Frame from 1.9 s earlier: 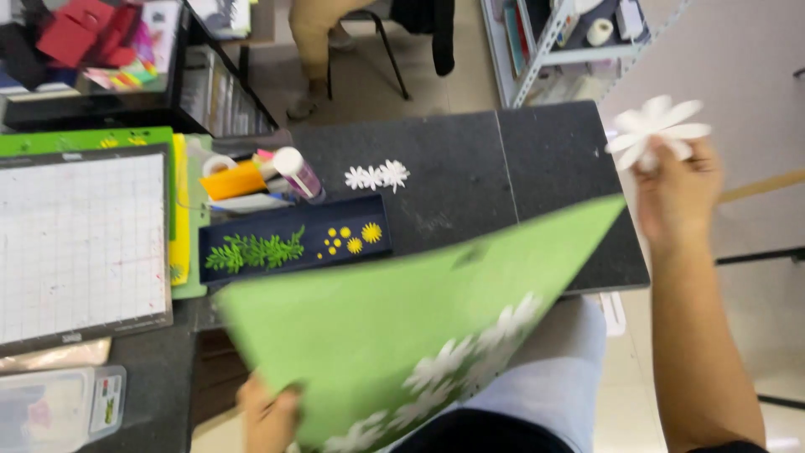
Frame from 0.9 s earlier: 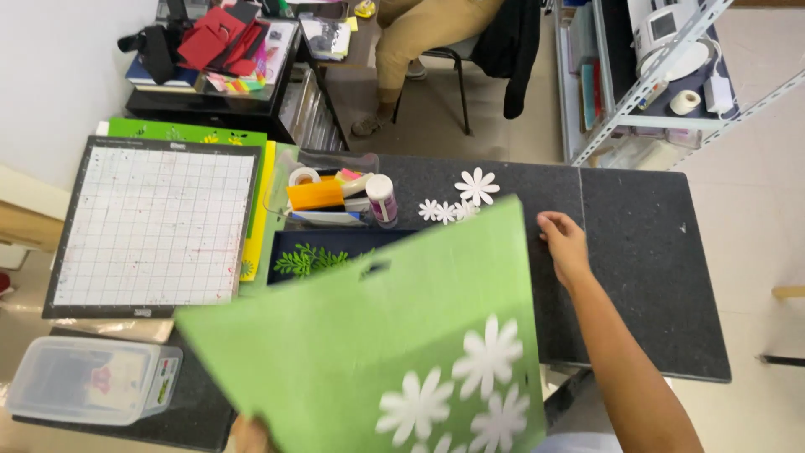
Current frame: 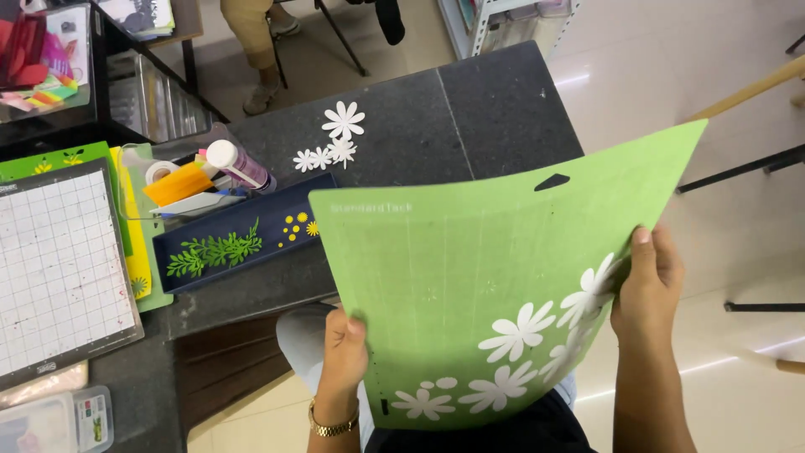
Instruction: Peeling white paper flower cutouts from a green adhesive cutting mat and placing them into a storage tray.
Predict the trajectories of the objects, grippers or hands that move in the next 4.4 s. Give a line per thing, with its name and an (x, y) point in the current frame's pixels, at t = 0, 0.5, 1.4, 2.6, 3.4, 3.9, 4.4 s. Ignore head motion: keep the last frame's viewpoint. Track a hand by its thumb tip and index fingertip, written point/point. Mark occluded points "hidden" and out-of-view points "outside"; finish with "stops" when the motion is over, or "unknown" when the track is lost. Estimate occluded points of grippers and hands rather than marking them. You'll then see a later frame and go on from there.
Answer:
green cutting mat: (484, 296) (472, 308) (449, 395) stops
large white paper flower: (517, 333) (498, 373) (503, 438) (490, 437) (483, 434) (478, 433) (479, 429)
large white paper flower: (589, 293) (567, 345) (596, 356) (578, 359) (566, 360) (564, 378) (561, 370)
left hand: (351, 322)/(350, 324) (427, 251)/(428, 163) (436, 345)/(442, 301) (429, 333)/(433, 297) (422, 328)/(422, 288) (425, 337)/(428, 302) (423, 333)/(428, 302)
right hand: (639, 233)/(650, 229) (626, 266)/(600, 248) (503, 422)/(496, 386) (490, 415)/(499, 411) (458, 436)/(458, 409) (456, 439)/(464, 411) (460, 434)/(466, 406)

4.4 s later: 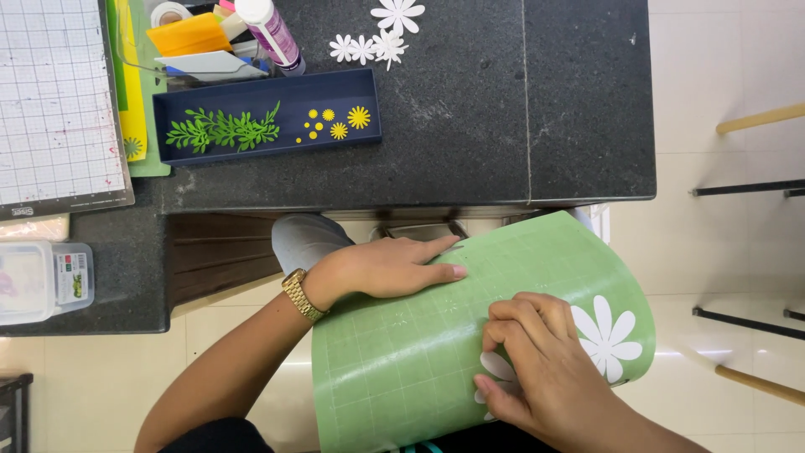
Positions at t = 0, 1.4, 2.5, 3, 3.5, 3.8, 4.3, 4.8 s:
green cutting mat: (465, 335) (453, 309) (460, 314) (464, 308) (466, 309) (468, 313) (470, 322) (469, 332)
large white paper flower: (498, 377) (503, 353) (506, 358) (510, 353) (512, 347) (515, 347) (516, 358) (498, 367)
large white paper flower: (605, 341) (575, 305) (612, 308) (572, 316) (584, 303) (580, 329) (610, 319) (601, 334)
left hand: (464, 270)/(464, 239) (445, 241)/(446, 208) (454, 251)/(452, 223) (456, 244)/(456, 215) (458, 241)/(458, 211) (460, 241)/(458, 214) (472, 250)/(478, 228) (469, 262)/(471, 248)
right hand: (476, 378)/(488, 353) (534, 336)/(533, 305) (481, 369)/(532, 319) (539, 327)/(543, 310) (550, 348)/(558, 352) (528, 357)/(534, 312) (483, 379)/(494, 368) (461, 404)/(484, 360)

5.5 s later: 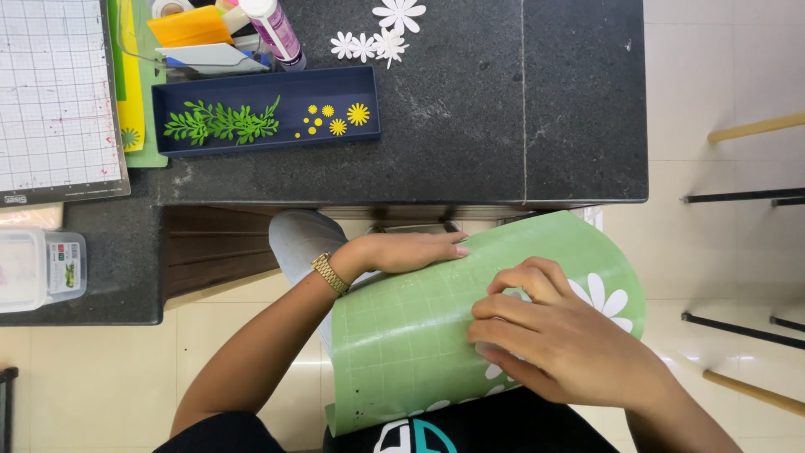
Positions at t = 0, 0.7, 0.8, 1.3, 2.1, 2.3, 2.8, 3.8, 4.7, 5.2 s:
green cutting mat: (465, 317) (469, 313) (465, 311) (468, 313) (467, 311) (468, 305) (466, 305) (462, 306) (394, 268) (400, 222)
large white paper flower: (501, 350) (507, 342) (514, 336) (514, 342) (514, 340) (509, 333) (513, 344) (536, 364) (458, 52) outside
large white paper flower: (599, 308) (603, 288) (579, 320) (580, 306) (579, 306) (584, 299) (584, 290) (580, 282) (439, 229) (435, 211)
left hand: (466, 250)/(466, 234) (463, 245)/(471, 227) (461, 245)/(465, 227) (463, 245)/(462, 227) (464, 241)/(464, 222) (459, 238)/(458, 219) (456, 238)/(451, 218) (452, 238)/(451, 219) (320, 250)/(343, 231) (317, 222)/(346, 217)
right hand: (481, 348)/(479, 343) (516, 363)/(511, 353) (528, 354)/(513, 313) (512, 349)/(521, 329) (516, 347)/(512, 336) (516, 335)/(508, 318) (518, 337)/(515, 340) (539, 349)/(547, 365) (466, 55)/(469, 53) outside/(425, 4)

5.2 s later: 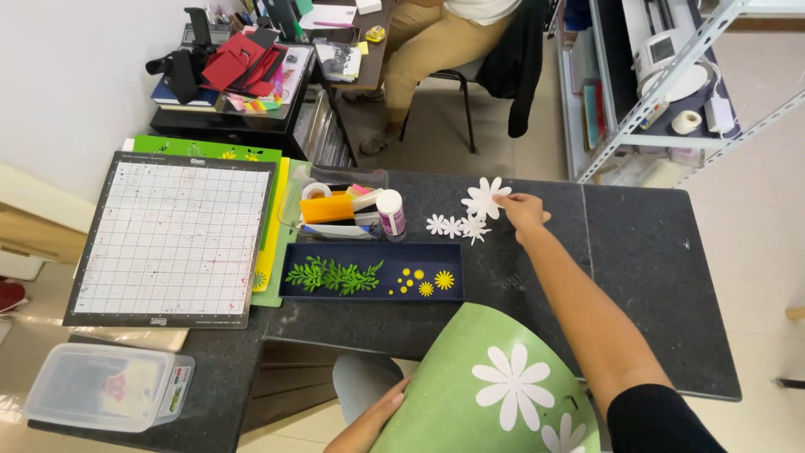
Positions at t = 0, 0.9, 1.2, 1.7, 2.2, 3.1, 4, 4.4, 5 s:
green cutting mat: (478, 390) (521, 448) (513, 414) (519, 392) outside outside outside outside outside
large white paper flower: (513, 384) (615, 442) (620, 439) outside outside outside outside outside outside
left hand: (404, 382)/(423, 374) (478, 377)/(485, 349) (495, 344)/(499, 281) (494, 342)/(565, 280) outside/(507, 413) outside/(524, 446) outside/(516, 433) stops
right hand: (495, 193)/(502, 200) (663, 428)/(639, 382) (651, 436)/(650, 410) (619, 447)/(620, 411) outside outside outside outside outside

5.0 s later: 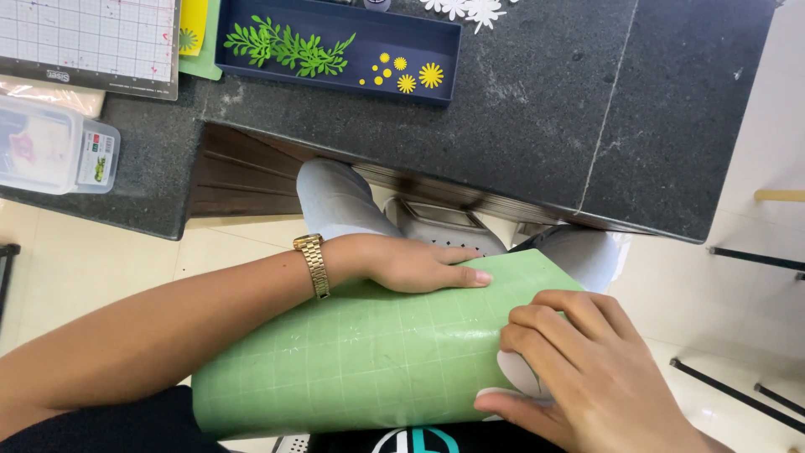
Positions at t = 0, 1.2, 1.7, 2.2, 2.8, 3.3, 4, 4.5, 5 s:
green cutting mat: (396, 352) (394, 347) (398, 343) (409, 342) (413, 346) (415, 352) (417, 350) (409, 340) (410, 339)
large white paper flower: (522, 380) (519, 391) (539, 384) (526, 365) (532, 371) (536, 382) (536, 381) (542, 372) (540, 366)
left hand: (487, 278)/(480, 253) (485, 272)/(483, 251) (479, 266)/(490, 251) (468, 258)/(484, 264) (474, 260)/(488, 274) (487, 269)/(498, 278) (483, 264)/(490, 263) (483, 256)/(468, 228) (483, 255)/(473, 232)
right hand: (474, 400)/(509, 349) (507, 362)/(514, 361) (565, 405)/(560, 402) (541, 365)/(578, 323) (507, 392)/(573, 327) (499, 411)/(584, 341) (556, 379)/(586, 349) (579, 344)/(580, 322) (592, 358)/(594, 360)

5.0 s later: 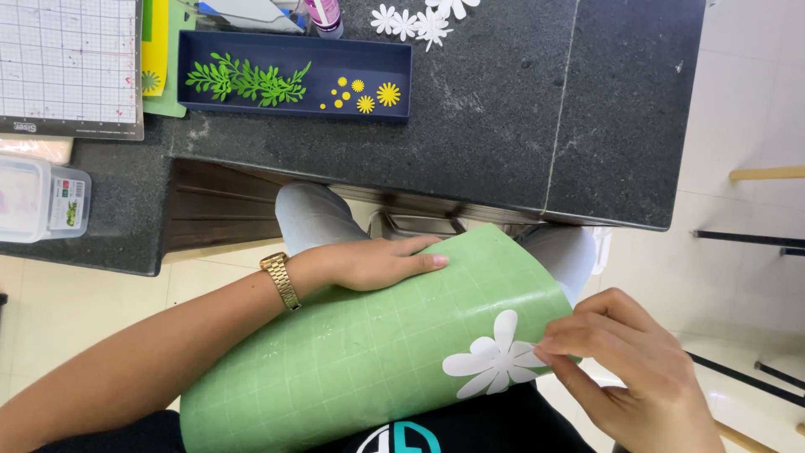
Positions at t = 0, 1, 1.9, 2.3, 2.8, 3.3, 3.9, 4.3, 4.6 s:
large white paper flower: (499, 359) (498, 363) (502, 354) (496, 352) (471, 377) (489, 369) (508, 360) (510, 375) (519, 390)
left hand: (443, 257)/(439, 236) (446, 257)/(447, 239) (454, 265)/(457, 249) (454, 267)/(459, 253) (461, 269)/(466, 260) (458, 269)/(463, 255) (451, 262)/(456, 251) (456, 261)/(459, 252) (456, 265)/(462, 255)
right hand: (547, 346)/(547, 348) (510, 339)/(513, 345) (450, 388)/(469, 362) (451, 389)/(460, 365) (455, 396)/(470, 369) (464, 398)/(499, 405) (522, 370)/(503, 328) (520, 365)/(521, 367) (525, 377)/(526, 383)

